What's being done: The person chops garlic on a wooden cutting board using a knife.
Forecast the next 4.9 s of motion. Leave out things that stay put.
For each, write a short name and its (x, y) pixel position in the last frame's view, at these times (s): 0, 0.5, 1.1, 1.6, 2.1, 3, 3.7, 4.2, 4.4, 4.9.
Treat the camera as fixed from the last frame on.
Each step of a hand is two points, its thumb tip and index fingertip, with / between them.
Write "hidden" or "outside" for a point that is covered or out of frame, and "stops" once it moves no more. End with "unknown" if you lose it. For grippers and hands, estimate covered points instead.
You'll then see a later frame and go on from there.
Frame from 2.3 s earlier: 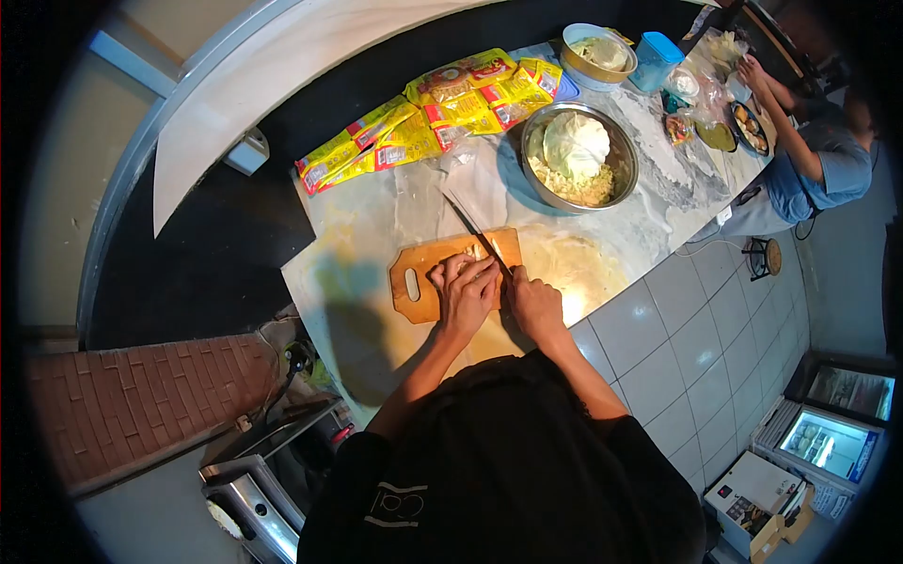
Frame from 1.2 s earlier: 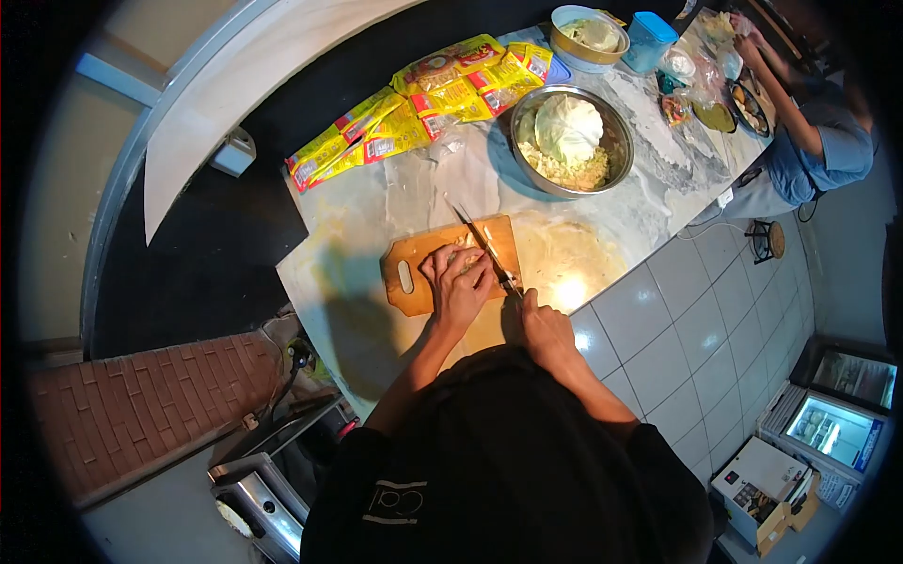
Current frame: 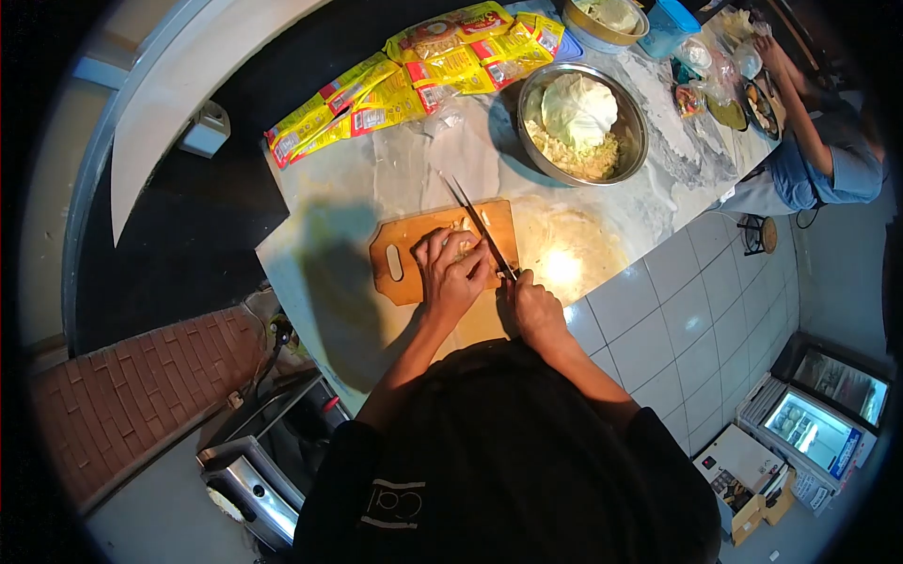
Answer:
pile of sliced garlic: (464, 241) (465, 241) (463, 241) (463, 243) (463, 241) (454, 236) (439, 242) (445, 239) stops
left hand: (483, 252)/(485, 242) (484, 252)/(485, 241) (483, 251)/(483, 241) (481, 252)/(484, 242) (482, 252)/(482, 244) (474, 242)/(473, 235) (428, 257)/(407, 227) (446, 256)/(436, 235) (444, 255)/(438, 240) (439, 247)/(435, 237)

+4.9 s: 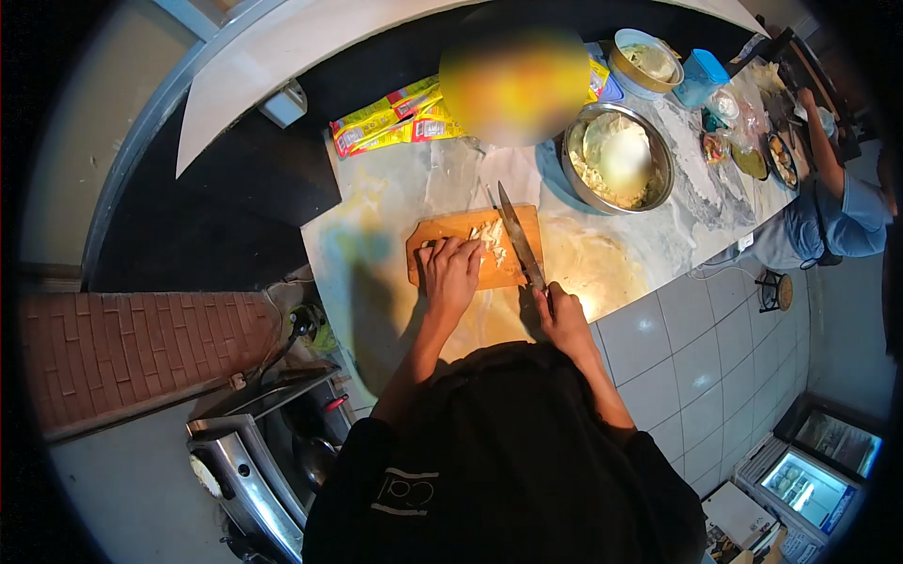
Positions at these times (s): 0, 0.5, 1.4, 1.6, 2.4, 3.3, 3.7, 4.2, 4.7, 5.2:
kitchen knife: (526, 255) (540, 250) (534, 260) (535, 262) (529, 262) (529, 261) (533, 264) (527, 271) (546, 255) (541, 253)
pile of sliced garlic: (488, 240) (495, 239) (505, 245) (495, 243) (500, 242) (501, 240) (490, 242) (497, 239) (515, 231) (518, 228)
left hand: (480, 249)/(478, 240) (488, 241)/(487, 227) (502, 236)/(499, 235) (490, 238)/(488, 239) (504, 229)/(499, 237) (500, 227)/(497, 219) (477, 227)/(476, 220) (497, 214)/(494, 207) (523, 216)/(522, 211) (517, 224)/(518, 219)
right hand: (537, 288)/(547, 296) (550, 286)/(557, 296) (543, 297)/(551, 298) (543, 299)/(551, 299) (536, 296)/(546, 303) (536, 297)/(540, 295) (541, 303)/(546, 305) (537, 311)/(544, 309) (548, 292)/(553, 297) (543, 295)/(552, 293)

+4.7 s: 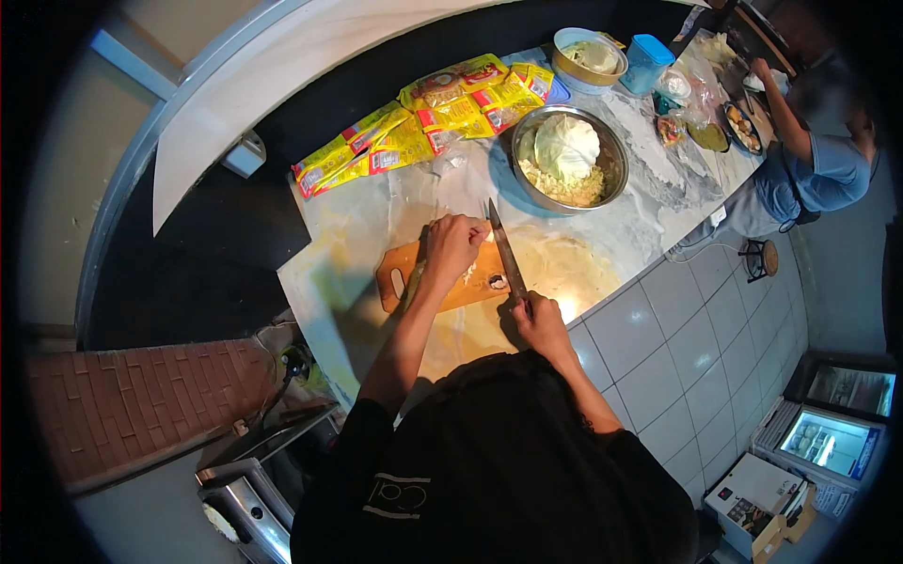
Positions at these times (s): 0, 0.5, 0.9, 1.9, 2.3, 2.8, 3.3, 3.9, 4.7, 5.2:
kitchen knife: (511, 265) (506, 264) (497, 260) (486, 251) stops
right hand: (518, 301)/(524, 305) (513, 304)/(522, 301) (506, 301)/(517, 297) (495, 281)/(506, 290) (496, 275)/(508, 287) (503, 293)/(514, 295) (498, 292)/(509, 296) (495, 282)/(507, 296) (500, 292)/(513, 294) (497, 289)/(510, 293)

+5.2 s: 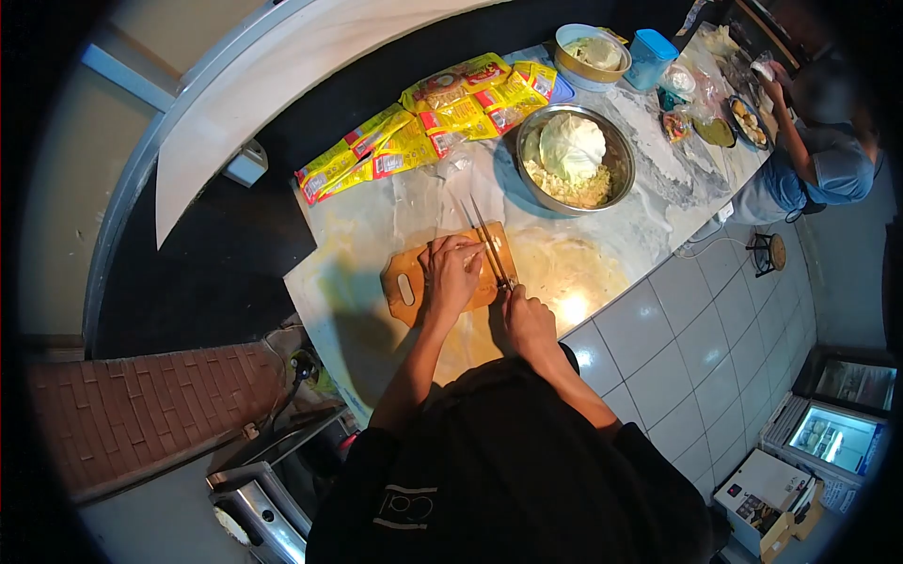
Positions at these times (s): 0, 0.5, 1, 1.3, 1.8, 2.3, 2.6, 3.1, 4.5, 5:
pile of sliced garlic: (476, 252) (472, 255) (470, 255) (470, 254) (470, 254) (474, 258) (474, 258) (473, 259) (461, 266) (464, 264)
left hand: (481, 250)/(480, 241) (481, 250)/(481, 241) (479, 250)/(477, 243) (480, 247)/(479, 241) (483, 249)/(481, 243) (480, 253)/(480, 243) (479, 249)/(478, 241) (477, 250)/(478, 244) (446, 245)/(441, 225) (461, 255)/(459, 241)

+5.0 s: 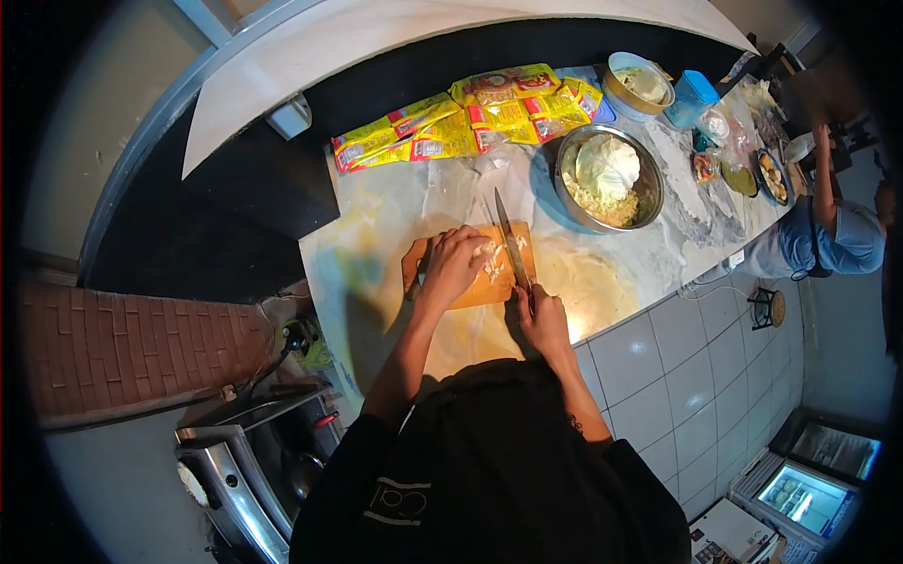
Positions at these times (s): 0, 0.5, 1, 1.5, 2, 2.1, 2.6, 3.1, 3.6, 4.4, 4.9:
kitchen knife: (515, 257) (512, 255) (513, 257) (512, 256) (508, 255) (507, 254) (511, 251) (515, 248) (518, 248) (460, 291) (473, 278)
left hand: (487, 249)/(487, 235) (452, 249)/(455, 233) (464, 271)/(466, 242) (464, 274)/(467, 245) (466, 273)/(467, 247) (467, 273)/(468, 247) (466, 272)/(468, 248) (467, 270)/(472, 251) (475, 270)/(473, 261) (429, 265)/(427, 259) (433, 276)/(434, 266)

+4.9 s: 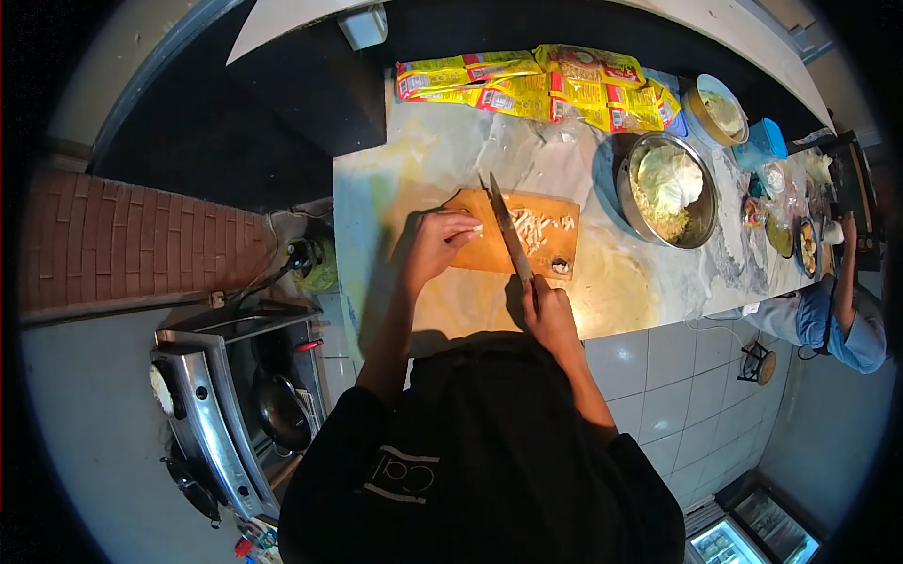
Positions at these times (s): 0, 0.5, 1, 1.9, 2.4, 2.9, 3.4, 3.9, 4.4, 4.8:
kitchen knife: (514, 245) (508, 252) (505, 244) (502, 242) (501, 243) (499, 240) (498, 239) (496, 243) (503, 248) (494, 231)
right hand: (525, 285)/(531, 289) (522, 288)/(529, 292) (518, 281)/(525, 280) (516, 281)/(524, 282) (516, 280)/(522, 282) (514, 279)/(520, 276) (512, 279)/(522, 281) (514, 289)/(524, 282) (523, 297)/(531, 295) (507, 268)/(518, 275)

